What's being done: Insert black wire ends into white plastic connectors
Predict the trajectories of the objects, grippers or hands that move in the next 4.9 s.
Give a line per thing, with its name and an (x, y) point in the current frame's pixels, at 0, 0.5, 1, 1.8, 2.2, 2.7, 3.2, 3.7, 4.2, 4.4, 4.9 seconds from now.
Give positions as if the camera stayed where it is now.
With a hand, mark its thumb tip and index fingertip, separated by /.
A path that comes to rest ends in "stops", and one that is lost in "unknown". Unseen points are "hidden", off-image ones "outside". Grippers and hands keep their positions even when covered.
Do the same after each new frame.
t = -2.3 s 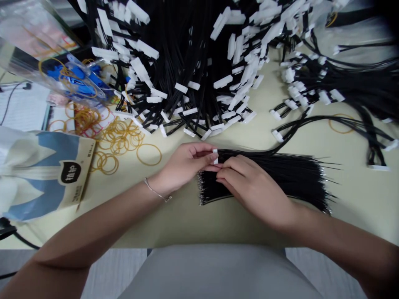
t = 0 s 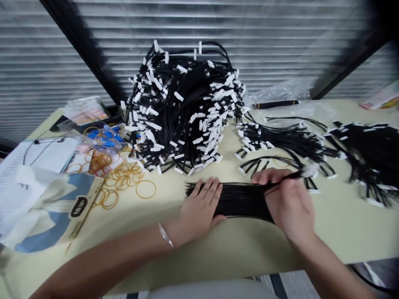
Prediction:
white connector with attached black wires: (308, 171) hidden hidden (207, 182) (201, 179) (198, 172) (191, 166) stops
left hand: (228, 217)/(223, 186) (225, 214)/(222, 188) (223, 199)/(224, 184) (206, 175)/(206, 195) (200, 171)/(199, 186) (203, 169)/(198, 180) (195, 162)/(190, 173) stops

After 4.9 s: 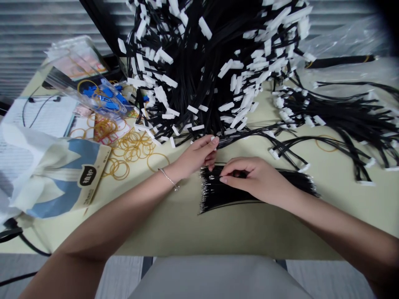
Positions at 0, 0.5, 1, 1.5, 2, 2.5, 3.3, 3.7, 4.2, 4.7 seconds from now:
white connector with attached black wires: (215, 141) (215, 141) (216, 140) (219, 144) (226, 163) (225, 163) (224, 160) (225, 163) stops
single black wire: (219, 178) (221, 175) (225, 170) (236, 166) (242, 168) (237, 169) (239, 167) (240, 169) (239, 169) (236, 167)
left hand: (222, 137)/(212, 149) (225, 138)/(212, 150) (225, 139)/(212, 150) (228, 143)/(213, 152) (229, 158)/(222, 170) (227, 158)/(225, 170) (227, 155)/(224, 167) (227, 158)/(222, 171) (228, 159)/(222, 172) (230, 158)/(224, 169)
right hand: (221, 178)/(221, 181) (223, 177)/(222, 179) (226, 173)/(226, 175) (239, 169)/(237, 175) (249, 171)/(248, 179) (243, 169)/(244, 181) (250, 170)/(249, 178) (250, 172)/(249, 181) (250, 172)/(248, 179) (245, 169)/(243, 174)

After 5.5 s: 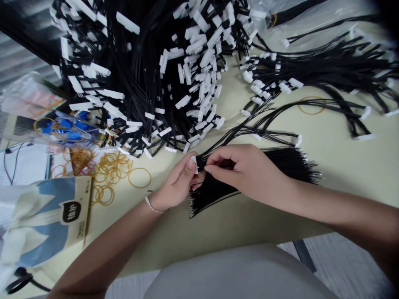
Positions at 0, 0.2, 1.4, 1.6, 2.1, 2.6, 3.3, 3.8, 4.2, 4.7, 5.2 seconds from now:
white connector with attached black wires: (195, 164) (197, 166) (190, 158) (192, 161) (192, 161) (192, 161) (191, 160) (191, 161) (192, 162) (181, 152) (183, 152)
left hand: (194, 161)/(196, 173) (197, 162)/(198, 175) (191, 151)/(192, 167) (193, 156)/(196, 169) (192, 154)/(196, 167) (192, 155)/(197, 168) (192, 152)/(194, 169) (191, 152)/(194, 169) (193, 154)/(195, 170) (180, 141)/(185, 162) (183, 142)/(186, 161)
right hand: (209, 167)/(209, 174) (210, 169)/(209, 176) (214, 160)/(210, 163) (214, 161)/(213, 165) (215, 162)/(211, 164) (213, 161)/(211, 164) (212, 161)/(210, 162) (212, 162)/(210, 165) (209, 163)/(206, 166) (205, 190)/(207, 194) (200, 187)/(198, 186)

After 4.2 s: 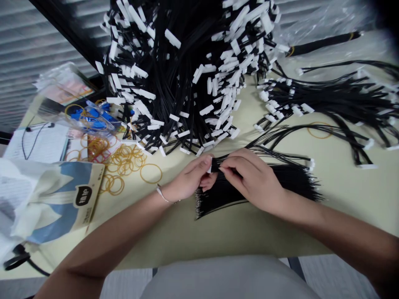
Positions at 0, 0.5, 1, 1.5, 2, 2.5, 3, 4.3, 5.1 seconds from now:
white connector with attached black wires: (209, 164) (201, 154) (202, 155) (202, 154) (207, 160) (210, 165) (211, 165) (212, 162) (205, 159)
single black wire: hidden hidden hidden (209, 181) (227, 160) (222, 165) (222, 164) hidden hidden
left hand: (214, 157)/(210, 173) (203, 143)/(202, 164) (204, 145)/(202, 163) (204, 144)/(203, 164) (209, 153)/(207, 168) (210, 159)/(210, 172) (211, 158)/(212, 172) (210, 156)/(211, 172) (205, 152)/(206, 167)
right hand: (226, 167)/(223, 170) (216, 193)/(216, 197) (210, 190)/(207, 189) (214, 184)/(213, 187) (234, 164)/(232, 170) (228, 166)/(231, 174) (230, 166)/(231, 172) (230, 168)/(228, 166) (232, 176)/(230, 180)

